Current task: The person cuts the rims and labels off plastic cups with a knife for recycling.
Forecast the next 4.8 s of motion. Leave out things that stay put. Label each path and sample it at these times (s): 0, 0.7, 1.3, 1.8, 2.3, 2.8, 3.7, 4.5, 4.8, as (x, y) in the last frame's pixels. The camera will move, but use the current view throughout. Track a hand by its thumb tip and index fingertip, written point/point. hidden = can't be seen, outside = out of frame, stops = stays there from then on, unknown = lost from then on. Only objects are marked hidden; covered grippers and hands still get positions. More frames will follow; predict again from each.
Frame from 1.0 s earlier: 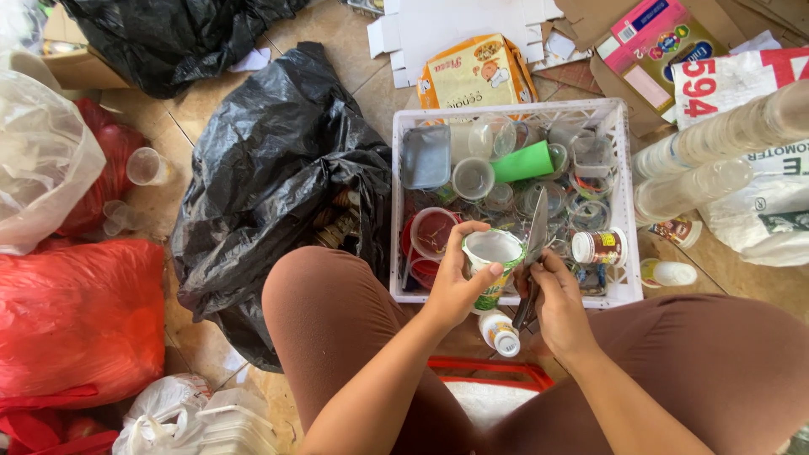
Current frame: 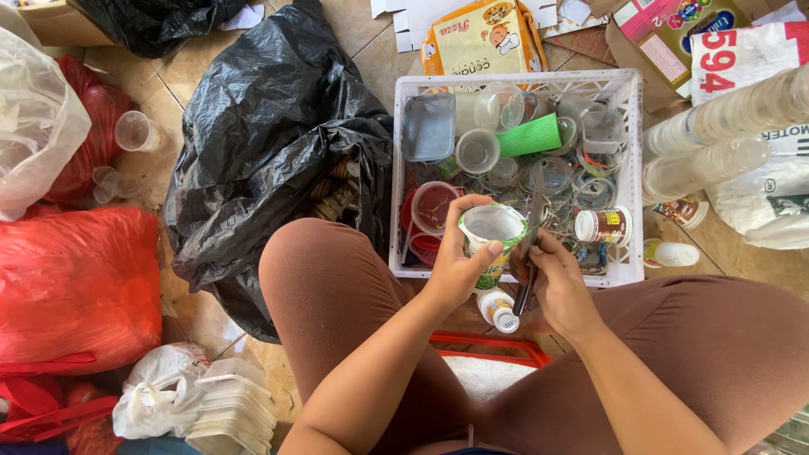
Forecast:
knife with dark brown handle: (530, 250) (528, 237) (551, 234) (551, 236) (538, 235) (538, 234) (539, 241) (524, 266) (522, 267)
left hand: (501, 247)/(486, 203) (495, 233)/(480, 197) (515, 236)/(502, 212) (518, 250)/(500, 208) (526, 247)/(501, 207) (529, 243)/(501, 212) (513, 251)/(500, 213) stops
right hand: (531, 248)/(523, 257) (531, 243)/(521, 244) (527, 243)/(539, 239) (532, 238)/(538, 235) (528, 242)/(533, 241) (527, 241)/(523, 246) (542, 242)/(524, 248) (540, 244)/(508, 258) (538, 248)/(511, 272)

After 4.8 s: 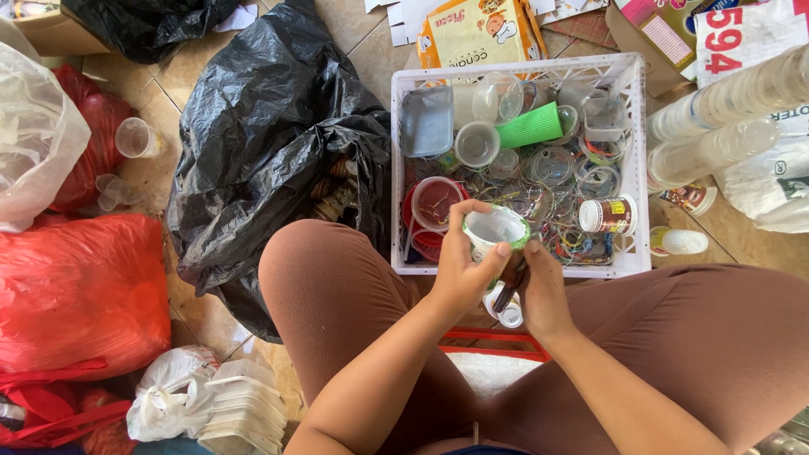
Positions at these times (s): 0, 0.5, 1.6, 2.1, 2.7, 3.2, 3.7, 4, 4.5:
green and white labeled plastic cup: (494, 238) (497, 240) (509, 245) (493, 234) (487, 239) (483, 234) (483, 238) (482, 236) (484, 232)
knife with dark brown handle: (521, 263) (534, 246) (543, 240) (535, 234) (529, 234) (521, 237) (520, 233) (516, 234) (517, 241)
left hand: (512, 249)/(491, 209) (518, 250)/(495, 210) (529, 282)/(511, 217) (514, 263)/(487, 199) (503, 245)/(484, 196) (506, 235)/(481, 193) (474, 226)/(479, 193) (476, 228)/(479, 193) (492, 235)/(479, 190)
right hand: (536, 243)/(510, 268) (548, 238)/(526, 264) (551, 234)/(545, 232) (537, 245)/(534, 233) (534, 243)/(530, 238) (526, 246)/(514, 247) (523, 240)/(513, 239) (519, 241)/(516, 237) (520, 246)/(517, 246)

